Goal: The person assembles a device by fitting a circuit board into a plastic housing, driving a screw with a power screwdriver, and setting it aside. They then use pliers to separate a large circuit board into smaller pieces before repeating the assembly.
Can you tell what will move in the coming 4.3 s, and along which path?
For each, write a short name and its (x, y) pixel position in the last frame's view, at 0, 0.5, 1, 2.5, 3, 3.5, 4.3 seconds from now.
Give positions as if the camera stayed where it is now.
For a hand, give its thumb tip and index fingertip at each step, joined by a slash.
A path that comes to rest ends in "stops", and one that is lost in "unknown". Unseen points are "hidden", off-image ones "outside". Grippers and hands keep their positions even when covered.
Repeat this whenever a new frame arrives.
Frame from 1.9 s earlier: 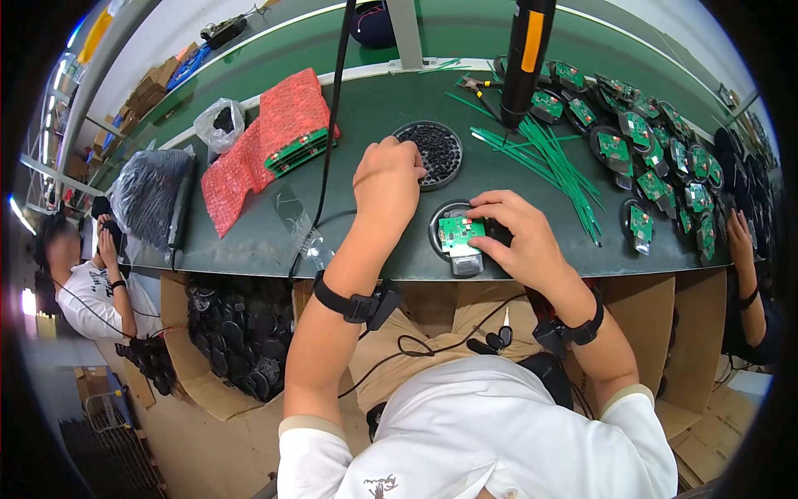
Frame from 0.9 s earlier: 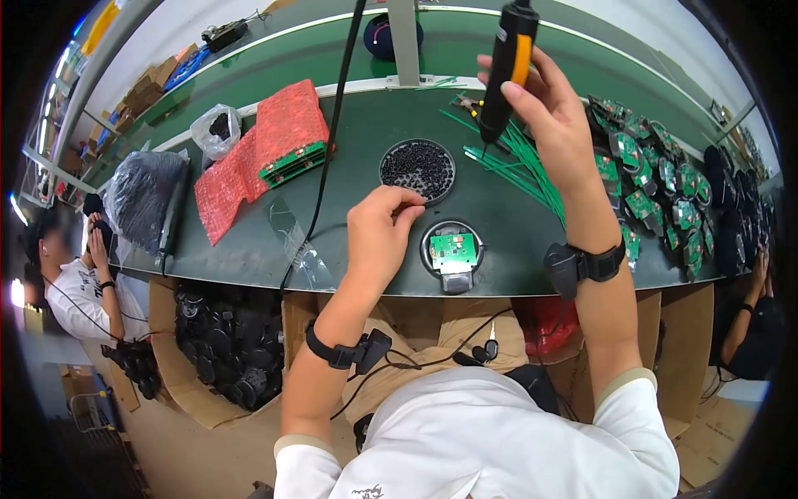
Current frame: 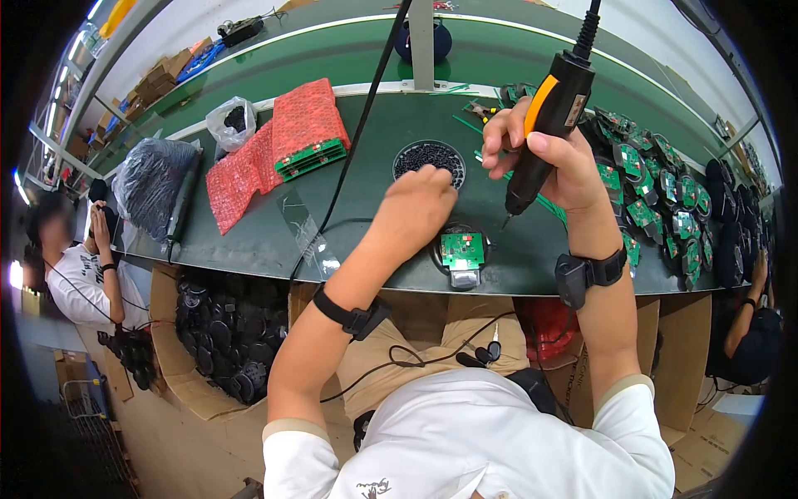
black and orange power screwdriver: (549, 128) (528, 134) (530, 137) hidden (507, 148) (507, 150) (537, 119)
left hand: (443, 204)/(446, 199) (429, 221)/(432, 219) (433, 231)/(438, 226) (470, 289)/(457, 252) stops
right hand: (527, 130)/(496, 118) (587, 95)/(478, 113) (502, 127)/(473, 137) unknown

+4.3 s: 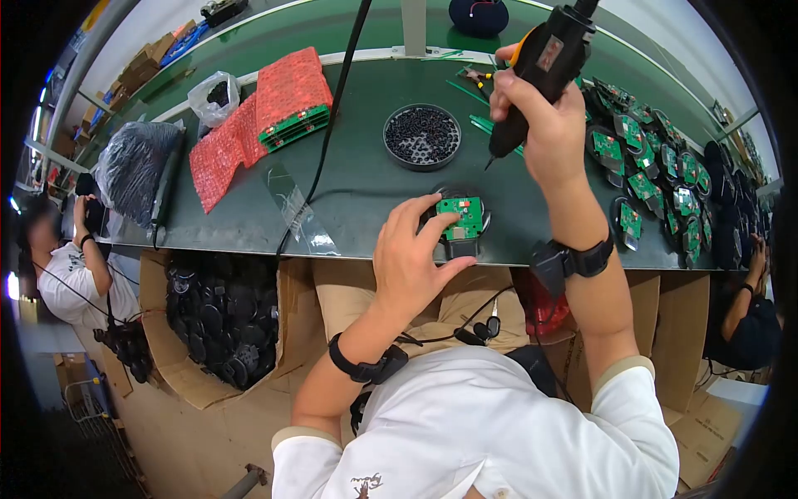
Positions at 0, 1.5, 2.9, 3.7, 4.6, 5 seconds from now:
black round housing with green circuit board: (460, 221) (469, 241) hidden hidden hidden hidden
black and orange power screwdriver: (541, 75) (522, 40) stops
left hand: (464, 261)/(452, 216) (438, 255)/(456, 227) (407, 208)/(410, 191) (408, 208)/(414, 192) (217, 266)/(219, 262) (268, 318)/(264, 308)
right hand: (499, 77)/(497, 56) (498, 250)/(495, 232) (719, 227)/(720, 231) (664, 196)/(663, 192) (458, 234)/(454, 231) (458, 230)/(452, 228)

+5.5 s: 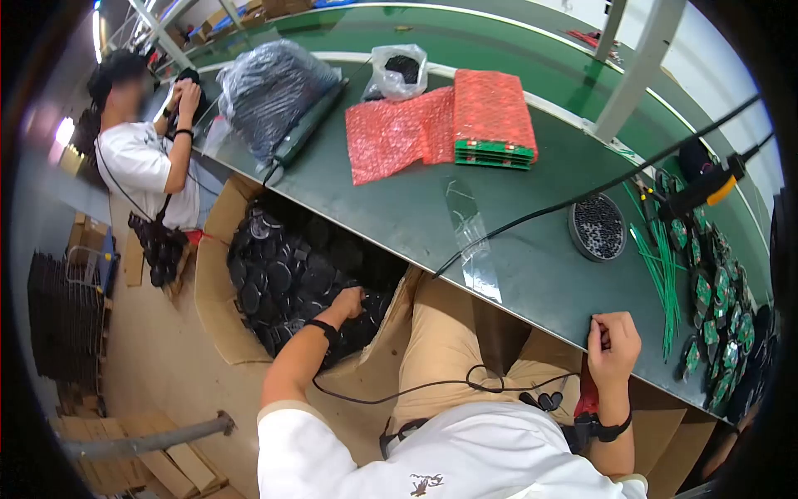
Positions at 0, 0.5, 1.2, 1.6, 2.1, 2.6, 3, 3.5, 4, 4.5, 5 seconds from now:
stack of black round plastic housings: hidden hidden (367, 193) (360, 169) (349, 172) stops
single black round plastic housing: hidden hidden (381, 259) (403, 346) (403, 346) (403, 346) hidden hidden hidden hidden (360, 396)
left hand: (364, 310)/(361, 295) (374, 307)/(372, 302) (337, 181)/(347, 191) (335, 162)/(325, 169) (411, 345)/(408, 323) (404, 394)/(410, 391) (413, 385)/(414, 387) (481, 283)/(482, 285) (485, 274)/(487, 275) (454, 295)/(457, 297) (353, 396)/(358, 396)
right hand: (600, 323)/(602, 319) (600, 328)/(604, 327) (601, 331)/(606, 330) (601, 332)/(606, 331) (598, 327)/(598, 323) (596, 322)/(596, 318) (521, 310)/(517, 308) (514, 311)/(512, 305) (508, 317)/(514, 312) (502, 315)/(505, 306) (497, 305)/(504, 297)

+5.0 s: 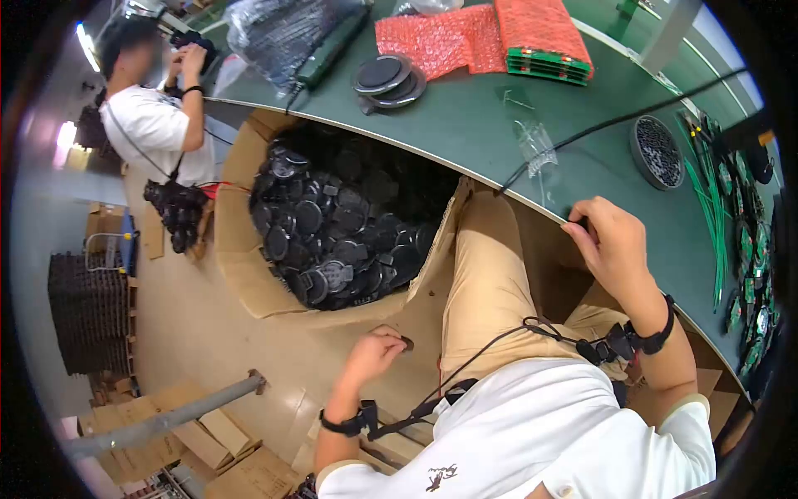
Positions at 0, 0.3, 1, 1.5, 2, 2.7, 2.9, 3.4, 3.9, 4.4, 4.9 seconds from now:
single black round plastic housing: (403, 343) (330, 275) hidden hidden hidden hidden hidden hidden hidden hidden hidden
stack of circuit panels in red bubble wrap: (542, 37) (542, 37) (544, 29) (518, 11) (556, 32) (566, 14) (604, 21) (596, 38) (596, 48) stops
large green circuit board panel: hidden hidden hidden hidden hidden hidden (594, 9) (531, 9) (616, 95) (676, 319) (658, 264)
left hand: (398, 344)/(402, 343) (312, 265)/(319, 262) (577, 80)/(575, 23) (533, 27)/outside (575, 84)/(544, 19) (606, 40)/(574, 4) (632, 64)/(585, 14) outside (529, 104)/(541, 74) (663, 312)/(669, 291) (656, 255)/(651, 228)
right hand: (571, 227)/(580, 217) (600, 259)/(608, 248) (698, 301)/(698, 296) (690, 191)/(684, 183) (570, 24)/(569, 8) (599, 4)/(585, 20) (612, 18)/(594, 23) (607, 42)/(608, 43) (698, 94)/(678, 91) (711, 298)/(702, 273) (727, 202)/(727, 203)

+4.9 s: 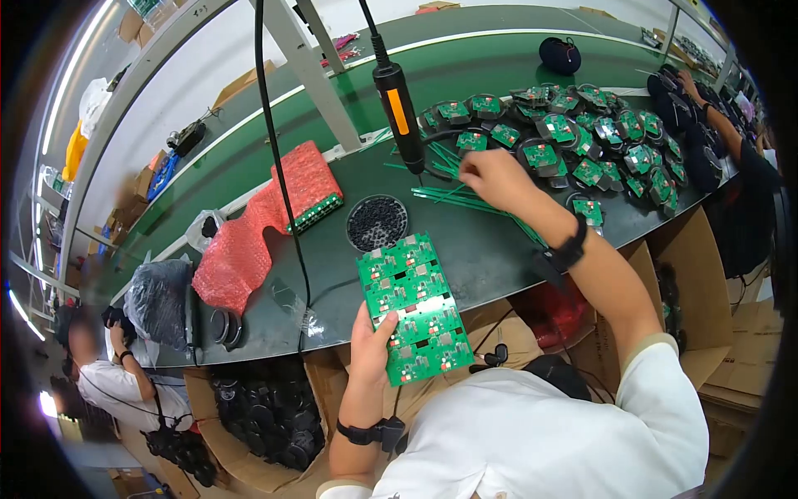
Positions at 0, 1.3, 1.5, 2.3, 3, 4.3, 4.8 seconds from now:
large green circuit board panel: (414, 308) (410, 304) (406, 303) (408, 306) (406, 300) (429, 322) (426, 325)
pliers with yellow and black handles: hidden (512, 303) (502, 334) (497, 341) (485, 331) (484, 332) (483, 310)
left hand: (397, 312)/(391, 292) (418, 322)/(391, 296) (411, 318)/(382, 291) (412, 320)/(385, 291) (382, 311)/(372, 288) (392, 326)/(398, 312) (393, 337)/(395, 319)
right hand: (460, 177)/(467, 173) (512, 336)/(499, 308) (497, 359)/(489, 334) (494, 362)/(486, 346) (480, 356)/(470, 342) (480, 354)/(466, 341) (480, 334)/(468, 317)

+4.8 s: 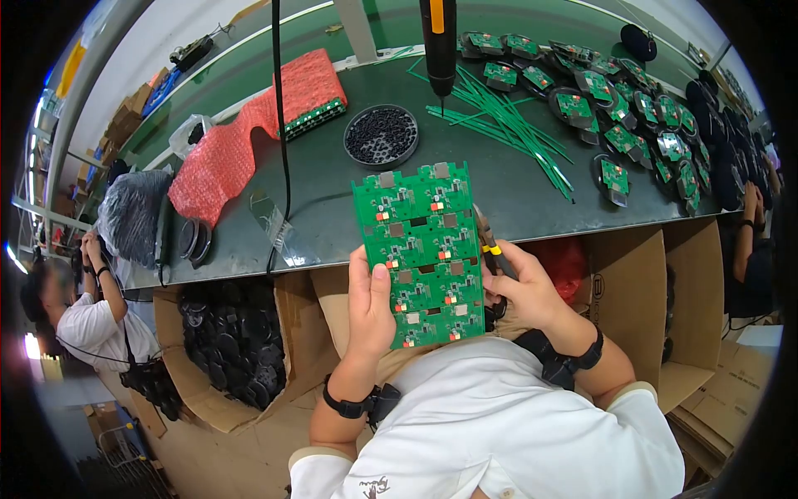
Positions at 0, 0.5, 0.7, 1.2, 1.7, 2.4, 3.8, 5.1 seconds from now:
large green circuit board panel: (421, 256) (437, 264) (441, 267) (432, 265) (372, 227) (375, 238) (455, 254) (402, 247)
pliers with yellow and black handles: (493, 251) (501, 252) (500, 256) (500, 255) (484, 301) (514, 261) (506, 149) (494, 300)
thin green circuit board edge strip: hidden hidden hidden (485, 261) (414, 194) (447, 156) hidden hidden
left hand: (379, 263)/(385, 242) (395, 262)/(405, 246) (400, 262)/(411, 246) (388, 266)/(394, 245) (326, 238)/(330, 218) (330, 243)/(337, 224) (338, 247)/(412, 234) (414, 288)/(399, 265)
right hand: (483, 279)/(471, 256) (486, 281)/(472, 257) (488, 283)/(473, 260) (487, 285)/(476, 260) (479, 325)/(468, 303) (511, 288)/(499, 278) (525, 184)/(494, 165) (495, 330)/(483, 310)

